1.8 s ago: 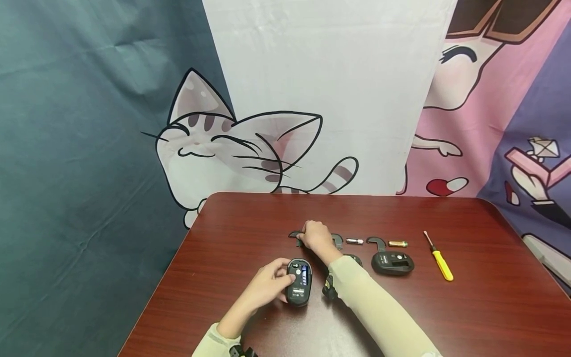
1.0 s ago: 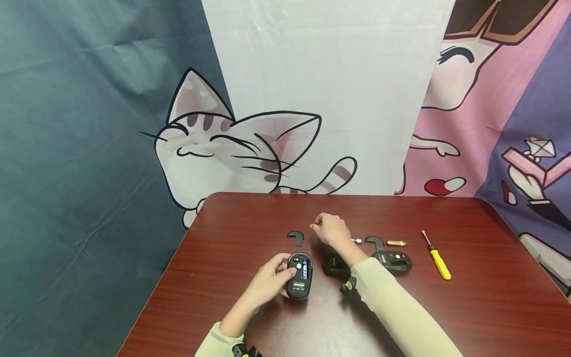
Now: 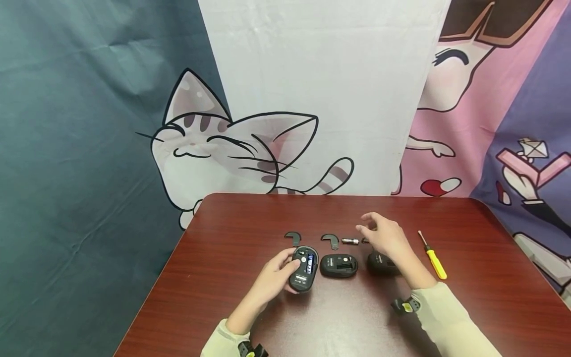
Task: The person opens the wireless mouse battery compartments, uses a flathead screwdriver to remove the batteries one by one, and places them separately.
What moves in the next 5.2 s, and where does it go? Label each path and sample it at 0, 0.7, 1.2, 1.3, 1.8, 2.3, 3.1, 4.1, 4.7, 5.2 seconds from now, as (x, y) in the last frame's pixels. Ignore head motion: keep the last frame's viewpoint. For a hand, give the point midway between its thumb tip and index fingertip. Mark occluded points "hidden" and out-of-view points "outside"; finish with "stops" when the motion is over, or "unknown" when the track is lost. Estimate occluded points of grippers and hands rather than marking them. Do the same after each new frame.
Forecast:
yellow-handled flathead screwdriver: (433, 257) (433, 257) (433, 257) (433, 257) (433, 257) (433, 257) (433, 256) (438, 249) (435, 237) (432, 235)
right hand: (360, 224) (397, 234) (414, 240) (416, 240) (427, 247) (433, 253) (437, 265) (449, 256) (443, 239) (439, 237)

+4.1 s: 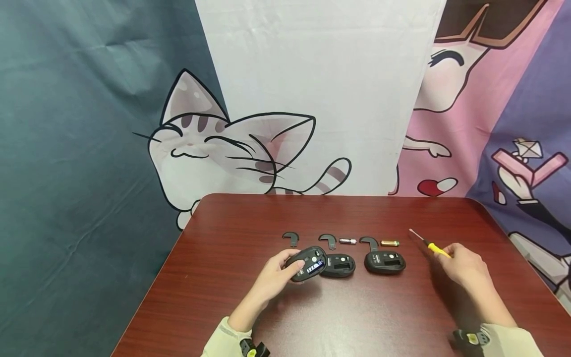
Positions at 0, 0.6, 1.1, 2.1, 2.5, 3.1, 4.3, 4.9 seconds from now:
black wireless mouse: (306, 264) (306, 263) (309, 262) (323, 266) (326, 269) (332, 269) stops
yellow-handled flathead screwdriver: (434, 248) (431, 237) (427, 234) (410, 246) (393, 254) (381, 262) (371, 266) (389, 263)
blue battery: (315, 266) (315, 266) (318, 266) (332, 270) (334, 272) (340, 273) stops
left hand: (304, 260) (304, 258) (307, 258) (321, 262) (325, 265) (329, 266) (331, 266) (335, 266)
right hand: (446, 255) (439, 239) (435, 236) (412, 245) (398, 251) (384, 261) (374, 268) (399, 261)

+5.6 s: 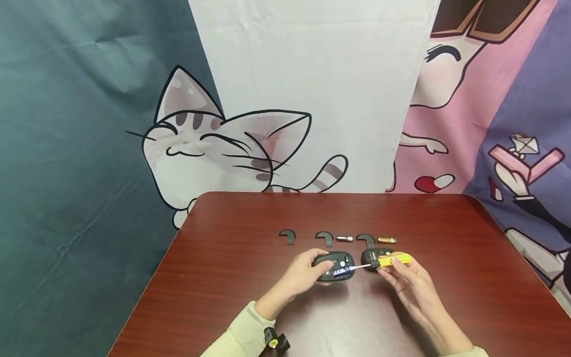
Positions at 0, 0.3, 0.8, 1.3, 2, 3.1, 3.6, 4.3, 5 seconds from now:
yellow-handled flathead screwdriver: (383, 262) (380, 260) (382, 255) (384, 253) (401, 245) (417, 247) stops
right hand: (393, 259) (390, 259) (394, 257) (394, 256) (406, 254) (422, 252) (421, 255) stops

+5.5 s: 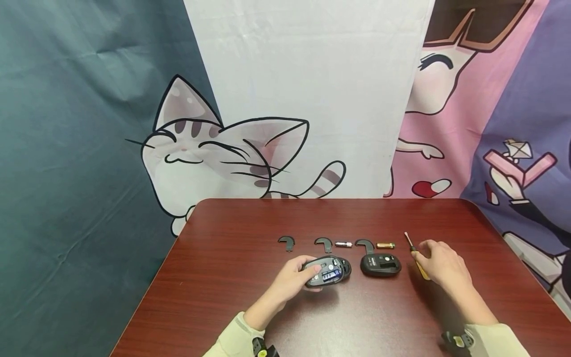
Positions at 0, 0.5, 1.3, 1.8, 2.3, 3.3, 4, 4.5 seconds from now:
right hand: (418, 252) (398, 250) (370, 263) (359, 269) (351, 272) (343, 276) (339, 278) (338, 279)

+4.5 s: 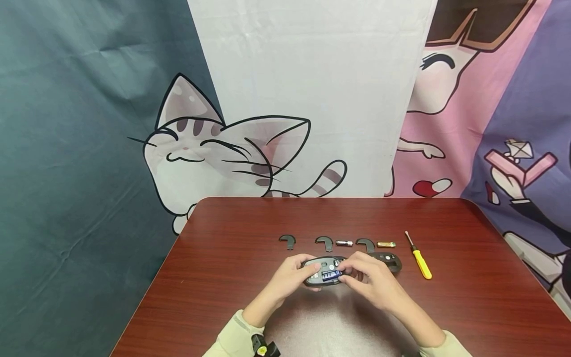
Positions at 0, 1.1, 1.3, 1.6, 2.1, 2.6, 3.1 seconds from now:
black wireless mouse: (322, 271) (297, 271) (295, 272) (293, 273) (292, 272) stops
blue battery: (332, 275) (324, 257) (322, 252) (315, 247) (311, 242) (307, 240) (304, 242)
left hand: (322, 267) (296, 268) (293, 269) (291, 269) (289, 267) stops
right hand: (339, 278) (333, 259) (329, 254) (322, 250) (317, 245) (312, 242) (308, 243)

